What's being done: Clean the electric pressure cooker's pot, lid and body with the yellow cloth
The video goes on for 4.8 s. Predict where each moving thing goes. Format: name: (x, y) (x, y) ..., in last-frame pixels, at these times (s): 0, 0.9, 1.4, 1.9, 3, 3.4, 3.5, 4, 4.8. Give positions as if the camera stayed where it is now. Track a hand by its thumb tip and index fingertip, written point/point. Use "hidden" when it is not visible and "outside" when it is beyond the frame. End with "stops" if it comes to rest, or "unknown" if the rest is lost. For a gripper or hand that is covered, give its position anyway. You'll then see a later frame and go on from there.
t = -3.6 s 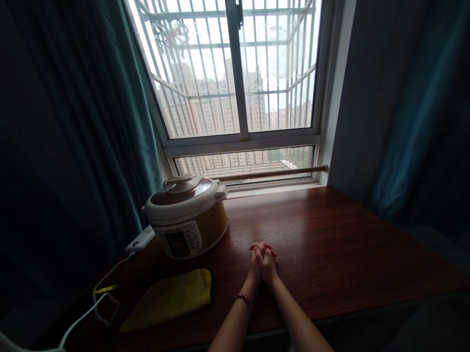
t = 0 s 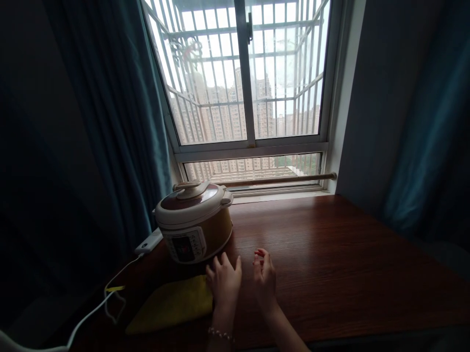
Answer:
yellow cloth with black trim: (174, 303) (222, 292) (253, 285) (278, 285) (268, 291) stops
electric pressure cooker body: (198, 233) (198, 233) (198, 233) (198, 233) (198, 233) (198, 233) (198, 233) (201, 230) (247, 222)
round pressure cooker lid: (189, 199) (189, 199) (189, 199) (189, 199) (189, 199) (189, 199) (189, 199) (195, 196) (245, 190)
right hand: (258, 256)/(257, 250) (239, 281)/(234, 286) (243, 295)/(247, 276) (268, 290)/(272, 275) (239, 208)/(236, 210) (236, 201)/(230, 200) (237, 202)/(231, 199) (242, 205)/(238, 198) (292, 202)/(287, 194)

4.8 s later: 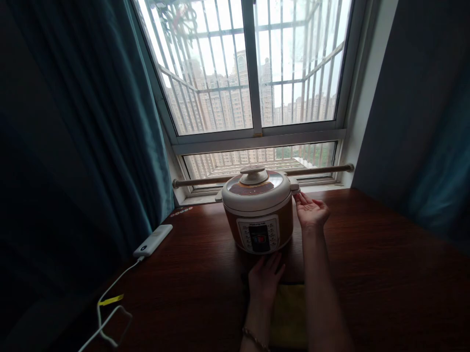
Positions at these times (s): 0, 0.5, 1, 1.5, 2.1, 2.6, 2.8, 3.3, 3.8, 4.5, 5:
yellow cloth with black trim: (288, 315) (288, 315) (288, 315) (304, 316) (342, 215) (304, 202) (310, 202) (308, 203) (308, 201) (308, 201) (305, 186)
left hand: (264, 259)/(265, 258) (271, 257)/(273, 256) (276, 260)/(274, 261) (258, 261)/(260, 268) (245, 255)/(256, 261) (246, 252)/(257, 259) (247, 252)/(258, 259) stops
right hand: (314, 201)/(306, 191) (322, 200)/(313, 192) (300, 216)/(298, 211) (271, 297)/(263, 292) (343, 202)/(343, 205) (299, 180)/(300, 183) (298, 180)/(298, 183) (295, 180)/(296, 183) (304, 178)/(304, 180) (297, 172)/(298, 174) (305, 171)/(303, 173)

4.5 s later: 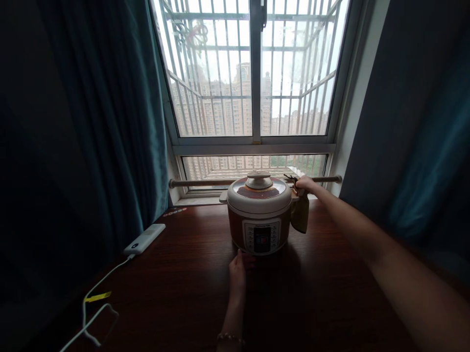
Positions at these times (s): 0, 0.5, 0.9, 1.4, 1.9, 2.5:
yellow cloth with black trim: (300, 206) (297, 193) (293, 198) stops
left hand: (241, 247)/(251, 256) (243, 247)/(251, 256) (239, 248)/(244, 255) (271, 171)/(262, 169) (272, 175)/(263, 174) (271, 177)/(266, 175)

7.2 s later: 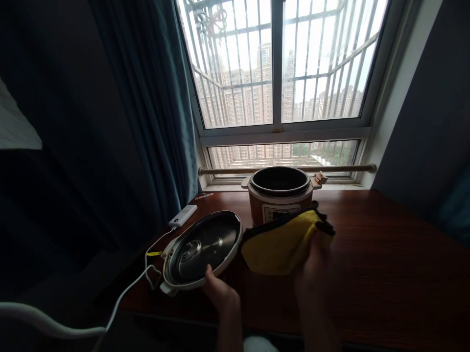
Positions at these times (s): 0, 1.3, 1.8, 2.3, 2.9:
yellow cloth with black trim: (284, 242) (324, 253) (331, 233) (309, 196) (301, 182)
left hand: (208, 264)/(204, 261) (229, 257)/(228, 256) (255, 208)/(257, 207) (256, 183)/(252, 180) (255, 183)/(257, 180)
right hand: (316, 233)/(309, 225) (350, 246)/(338, 238) (359, 225)/(341, 218) (307, 182)/(305, 183) (297, 185)/(304, 178)

